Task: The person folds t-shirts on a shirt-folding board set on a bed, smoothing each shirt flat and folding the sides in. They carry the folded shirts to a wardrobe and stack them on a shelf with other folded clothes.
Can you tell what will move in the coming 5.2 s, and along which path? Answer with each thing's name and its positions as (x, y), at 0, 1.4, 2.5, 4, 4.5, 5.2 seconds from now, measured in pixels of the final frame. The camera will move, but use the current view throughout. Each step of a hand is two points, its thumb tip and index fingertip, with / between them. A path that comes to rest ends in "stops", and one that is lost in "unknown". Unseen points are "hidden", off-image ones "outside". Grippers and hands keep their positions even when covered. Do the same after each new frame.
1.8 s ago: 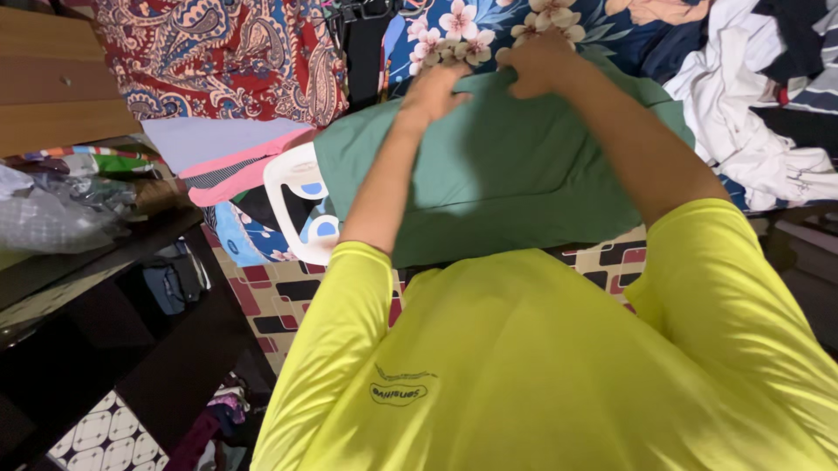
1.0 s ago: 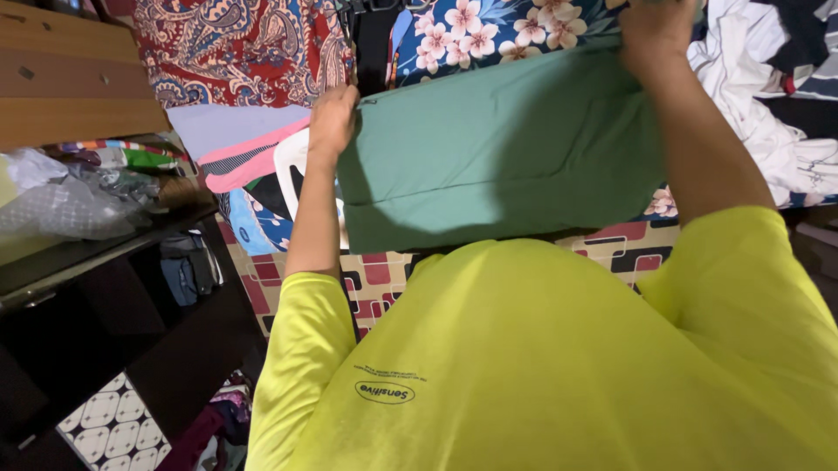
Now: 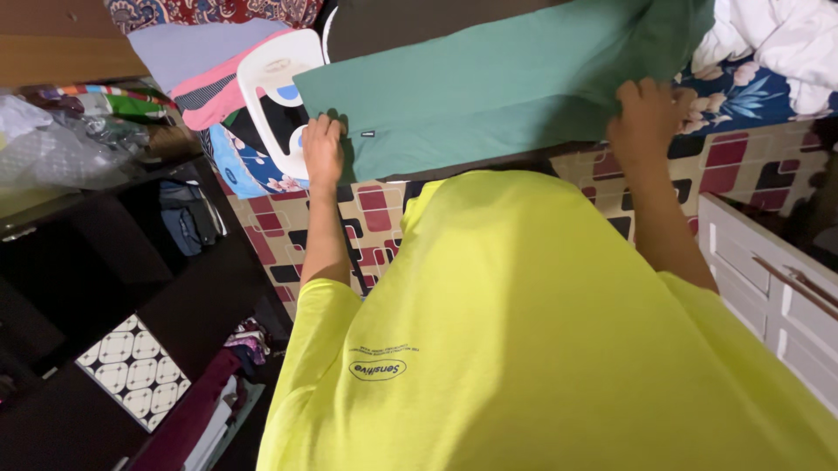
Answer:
green t-shirt: (491, 94) (500, 94) (490, 101) (499, 89) (519, 87) (491, 90)
left hand: (337, 134)/(340, 133) (582, 90)/(576, 96) (560, 146)/(551, 134) (548, 63)/(554, 15) (509, 70)/(500, 45) (368, 105)/(372, 116)
right hand: (629, 117)/(623, 107) (673, 68)/(686, 75) (631, 149)/(637, 151) unknown

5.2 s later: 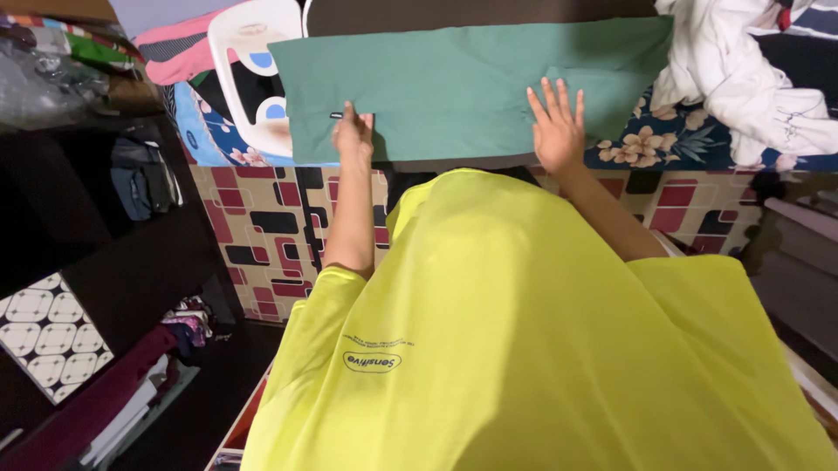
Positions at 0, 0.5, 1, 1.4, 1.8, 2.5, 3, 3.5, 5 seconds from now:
green t-shirt: (465, 92) (457, 94) (456, 90) (465, 91) (461, 93) (529, 90) (533, 90) (543, 89) (560, 120)
left hand: (342, 86)/(345, 98) (296, 94)/(304, 97) (305, 104)/(282, 110) (298, 90)/(286, 105) (291, 91)/(299, 100) (502, 121)/(495, 83) (479, 167)/(482, 124) (447, 156)/(455, 145) (471, 154)/(469, 155)
right hand: (536, 127)/(530, 91) (542, 124)/(533, 94) (542, 124)/(536, 92) (539, 124)/(534, 91) (537, 133)/(534, 92) (480, 64)/(476, 74) (601, 65)/(589, 56) (606, 98)/(658, 78) (533, 134)/(524, 109)

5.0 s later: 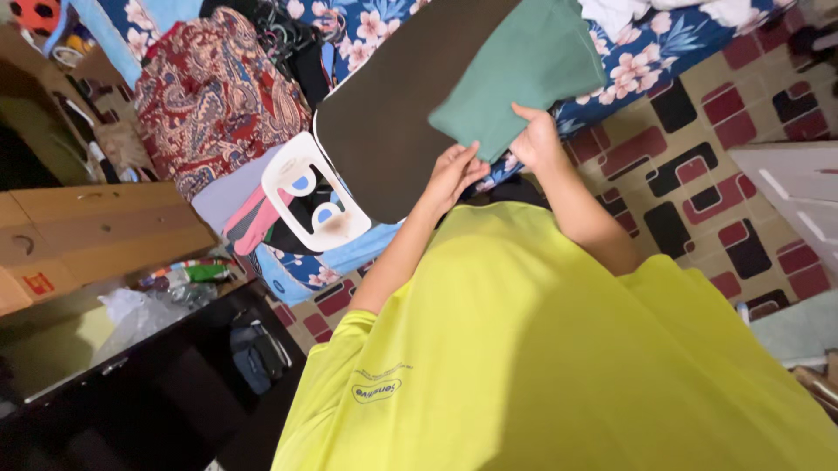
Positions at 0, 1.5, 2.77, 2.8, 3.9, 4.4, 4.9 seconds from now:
green t-shirt: (526, 72) (439, 94) (427, 74) (428, 74) (440, 93) (439, 96) (439, 100)
left hand: (474, 140)/(476, 146) (439, 166)/(439, 168) (350, 56)/(347, 57) (353, 59)/(348, 59) (509, 143)/(491, 124) (511, 140)/(503, 111) (499, 141)/(488, 116)
right hand: (515, 99)/(498, 90) (497, 96)/(491, 91) outside outside (493, 125)/(475, 118) (463, 82)/(439, 82) unknown

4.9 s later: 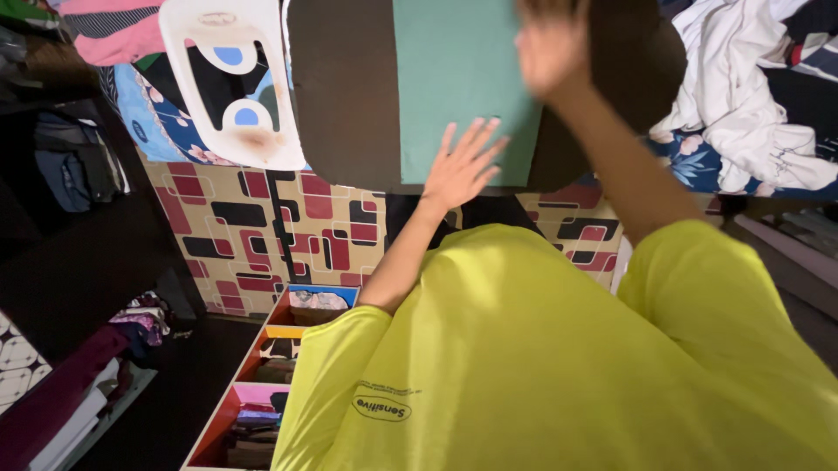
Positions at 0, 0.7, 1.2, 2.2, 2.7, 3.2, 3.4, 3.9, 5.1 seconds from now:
green t-shirt: (469, 76) (479, 78) (488, 69) (474, 75) (473, 69) (469, 66) (475, 63) (495, 42) (480, 72)
left hand: (495, 172)/(503, 138) (431, 161)/(414, 134) (436, 162)/(418, 134) (430, 161)/(412, 134) (429, 161)/(410, 133) (430, 157)/(397, 129) (425, 144)/(398, 126) (468, 145)/(475, 129) (422, 147)/(397, 117)

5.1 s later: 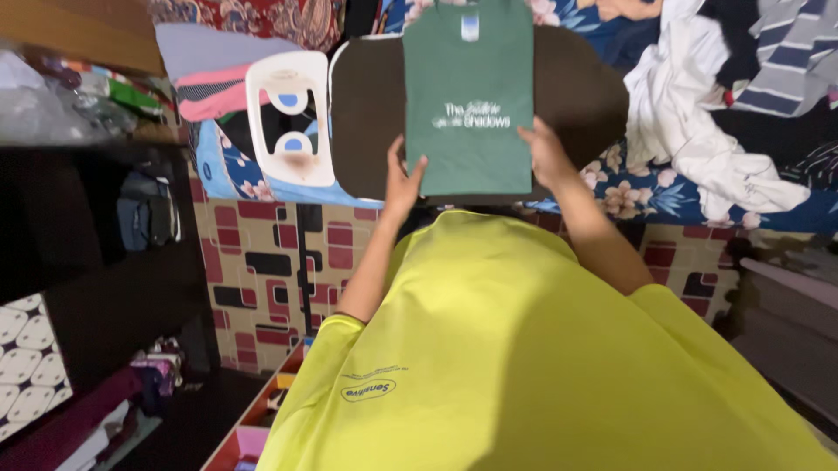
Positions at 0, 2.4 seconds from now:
left hand: (425, 154)/(406, 132) (411, 88)/(395, 79)
right hand: (518, 124)/(514, 110) (521, 55)/(541, 45)

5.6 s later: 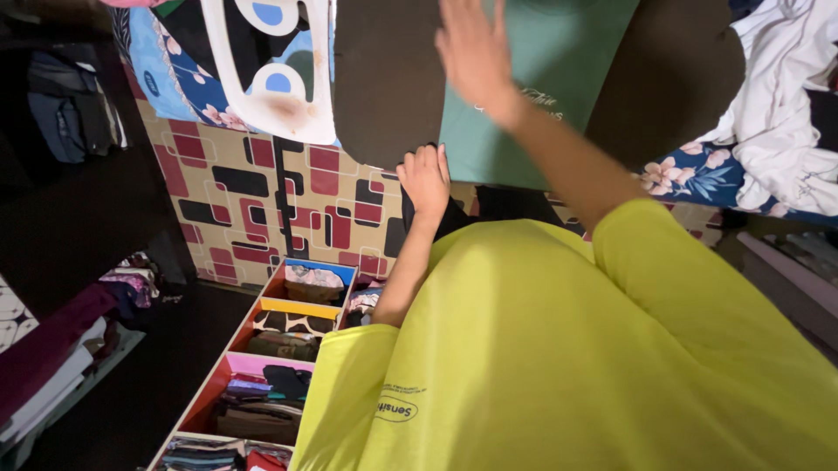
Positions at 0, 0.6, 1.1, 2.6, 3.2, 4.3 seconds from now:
green t-shirt: (530, 76) (521, 74) (527, 58) (458, 91) (277, 230) (116, 258)
left hand: (442, 147)/(436, 159) (438, 147)/(431, 158) (448, 122)/(424, 96) (361, 135)/(365, 118) (233, 271)/(243, 254) (127, 307)/(136, 286)
right hand: (438, 36)/(448, 3) (559, 85)/(573, 43) (594, 52)/(629, 19) (553, 94)/(541, 59) (327, 212)/(306, 189) (84, 226)/(85, 214)

